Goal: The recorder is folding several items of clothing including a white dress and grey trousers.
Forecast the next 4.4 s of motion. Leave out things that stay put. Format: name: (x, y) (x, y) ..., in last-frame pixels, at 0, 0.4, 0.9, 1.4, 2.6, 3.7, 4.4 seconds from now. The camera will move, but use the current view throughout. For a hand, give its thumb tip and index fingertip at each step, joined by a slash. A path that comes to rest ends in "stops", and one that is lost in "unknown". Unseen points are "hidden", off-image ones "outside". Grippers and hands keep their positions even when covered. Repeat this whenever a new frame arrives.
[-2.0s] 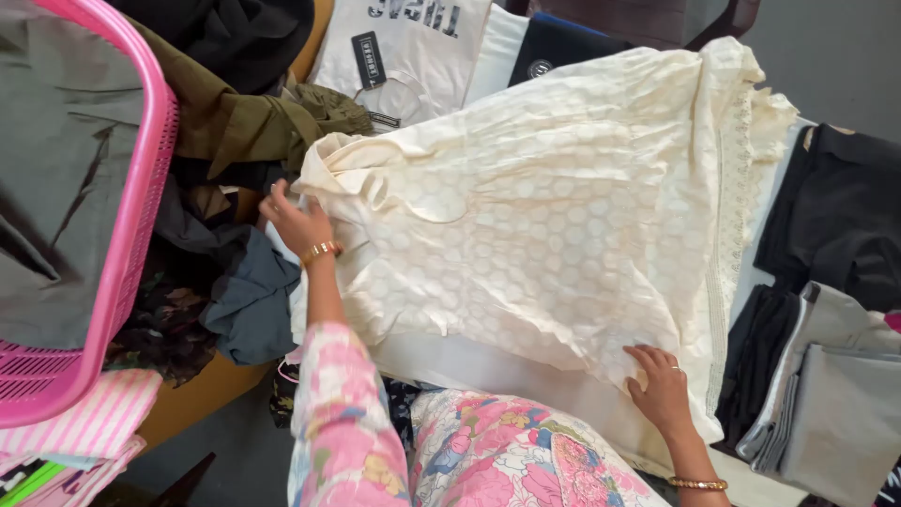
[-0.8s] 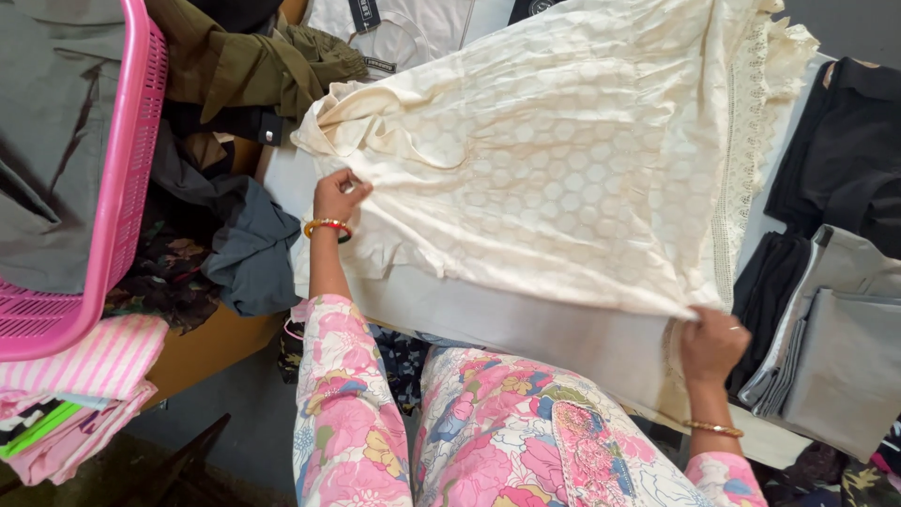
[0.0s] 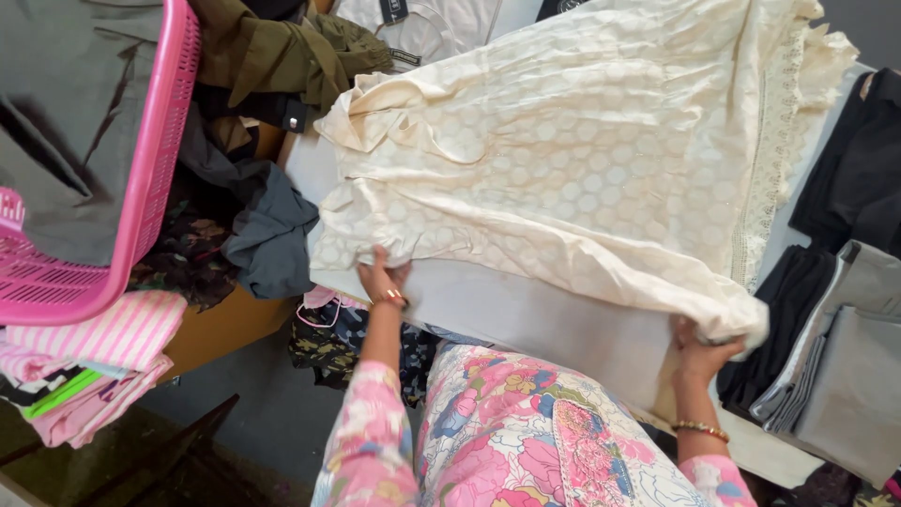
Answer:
white lace-hem dress: (563, 155) (562, 146) (564, 131) (601, 132) (573, 190) (586, 152) (541, 157)
left hand: (379, 245)/(373, 248) (330, 147)/(314, 142) (393, 163)/(378, 139) (423, 136)/(394, 147) (377, 252)/(382, 228) (322, 175)/(336, 162) (345, 199)/(352, 195)
right hand: (685, 321)/(741, 323) (836, 250)/(876, 233) (732, 276)/(779, 261) (785, 280)/(798, 280) (718, 385)/(725, 370) (777, 395)/(779, 384) (736, 381)/(728, 364)

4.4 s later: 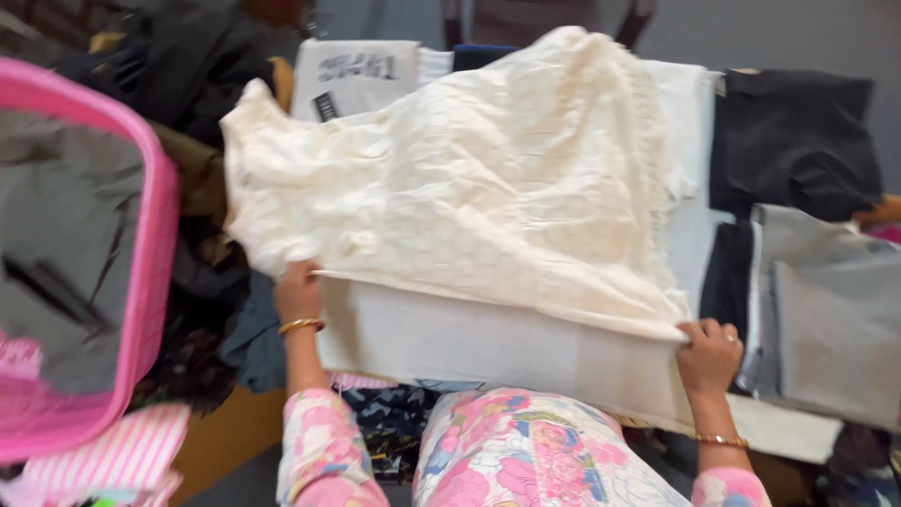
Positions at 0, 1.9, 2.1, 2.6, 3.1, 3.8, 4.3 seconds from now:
white lace-hem dress: (458, 197) outside (502, 98) (468, 192) (448, 190) (452, 144) (448, 143)
left hand: (311, 273)/(316, 268) outside (179, 107)/(136, 81) (237, 248)/(196, 223) (211, 229)/(196, 226) (233, 186)/(175, 199) (296, 190)/(264, 207)
right hand: (692, 342)/(679, 329) outside (835, 257)/(856, 239) (652, 347)/(661, 345) (692, 328)/(699, 313) (640, 214)/(659, 183) (660, 222)/(653, 202)

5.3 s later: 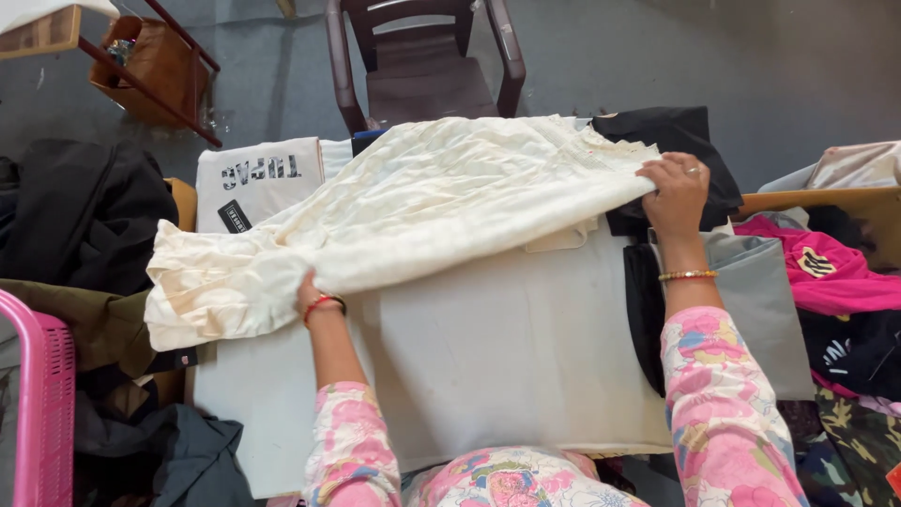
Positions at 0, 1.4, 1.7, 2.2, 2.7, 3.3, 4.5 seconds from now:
white lace-hem dress: (401, 211) (429, 278) (430, 285) (430, 293) (432, 291) (414, 284) (445, 251)
left hand: (313, 267)/(315, 267) (195, 343)/(196, 331) (187, 413)/(181, 399) (183, 425)/(177, 417) (165, 392)/(157, 392) (356, 342)/(340, 322) (591, 192)/(591, 172)
right hand: (652, 181)/(640, 177) (633, 362)/(614, 332) (628, 360)/(615, 332) (633, 362)/(618, 333) (636, 362)/(620, 332) (629, 365)/(614, 328) (600, 309)/(604, 288)

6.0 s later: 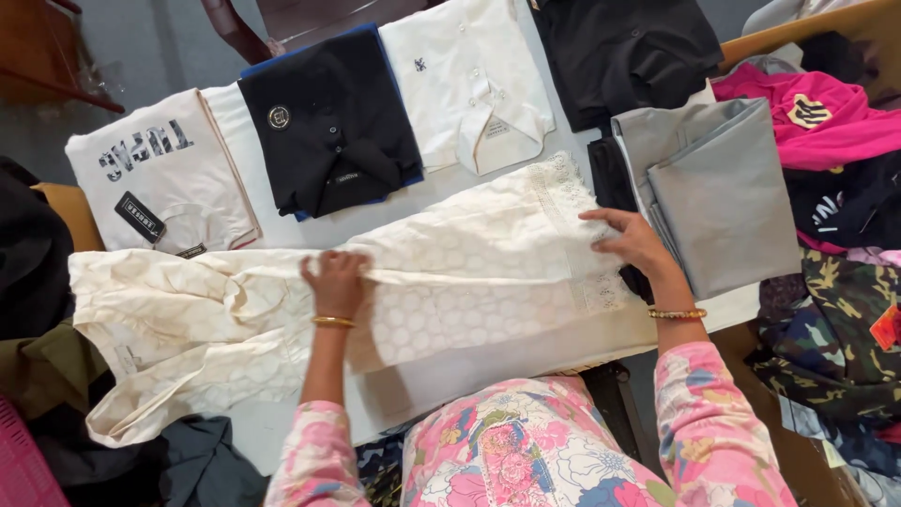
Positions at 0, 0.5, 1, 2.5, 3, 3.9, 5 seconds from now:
white lace-hem dress: (373, 293) (349, 299) (338, 310) (339, 305) (328, 306) (321, 311) (356, 317)
left hand: (351, 269)/(363, 262) (302, 287)/(309, 283) (507, 288)/(501, 242) (507, 210)/(509, 191) (562, 248)/(559, 212) (388, 308)/(396, 295) (243, 385)/(202, 409)
right hand: (593, 251)/(582, 218) (596, 248)/(589, 248) (571, 247)/(566, 245) (584, 198)/(583, 203) (585, 219)/(585, 208) (572, 255)/(575, 232) (555, 266)/(574, 245)

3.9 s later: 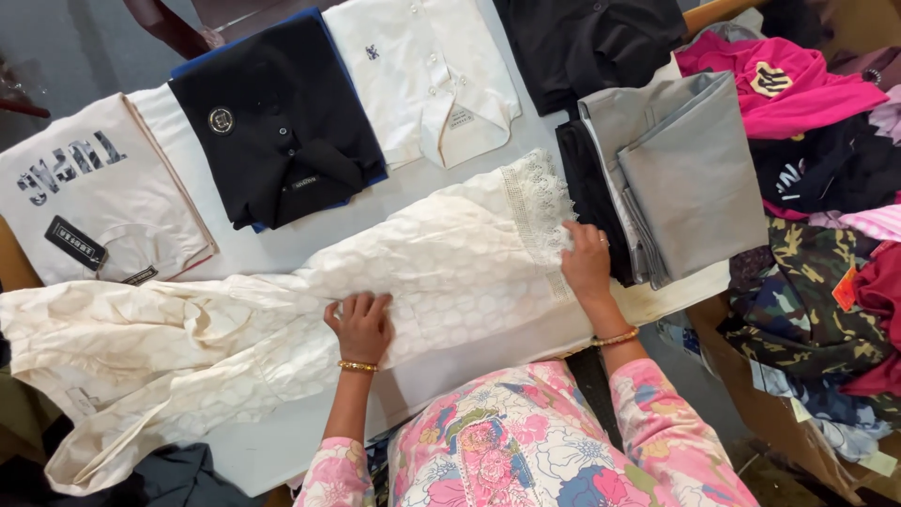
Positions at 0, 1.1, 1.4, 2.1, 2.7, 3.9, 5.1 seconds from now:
white lace-hem dress: (310, 321) (347, 322) (354, 325) (321, 296) (348, 291) (387, 280) (352, 302)
left hand: (379, 312)/(387, 299) (235, 399)/(194, 427) (201, 412)/(197, 445) (351, 325)/(334, 307) (501, 259)/(529, 237) (206, 406)/(189, 422) (155, 389)/(130, 383)
right hand: (564, 247)/(566, 223) (547, 257)/(565, 234) (565, 224)/(578, 203) (603, 210)/(624, 172) (619, 246)/(607, 237) (456, 353)/(426, 334) (408, 348)/(382, 336)

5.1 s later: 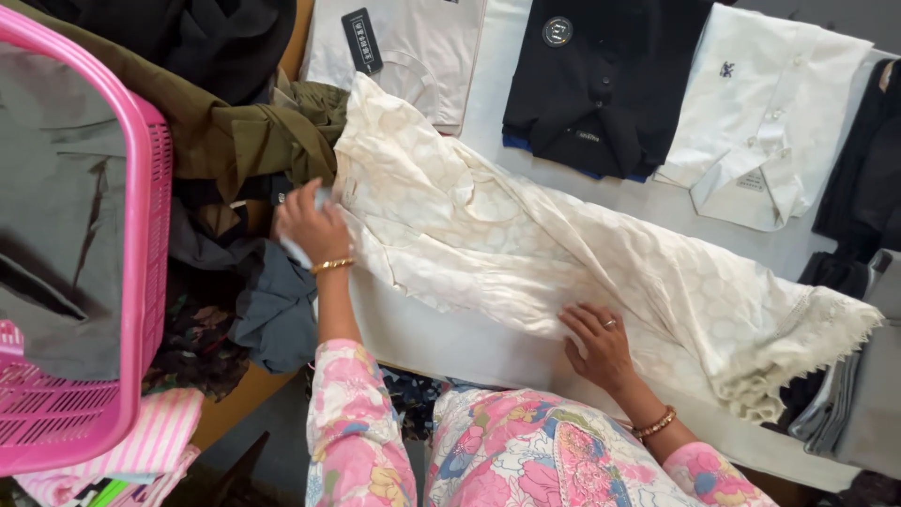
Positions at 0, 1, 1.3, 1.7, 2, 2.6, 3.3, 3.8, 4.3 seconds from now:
white lace-hem dress: (563, 268) (542, 262) (547, 265) (549, 269) stops
left hand: (330, 203)/(319, 182) (332, 148)/(339, 140) (337, 165)/(343, 163) (429, 204)/(445, 187) (434, 208)/(437, 195) (467, 188)/(450, 186) (473, 178)/(459, 177) (441, 208)/(425, 214) (432, 225)/(423, 225)
right hand: (568, 338)/(562, 313) (606, 257)/(599, 249) (594, 271)/(584, 265) (589, 279)/(581, 276) (601, 276)/(592, 269) (603, 272)/(596, 262) (605, 270)/(597, 261) (608, 277)/(598, 260) (600, 258)/(615, 226)

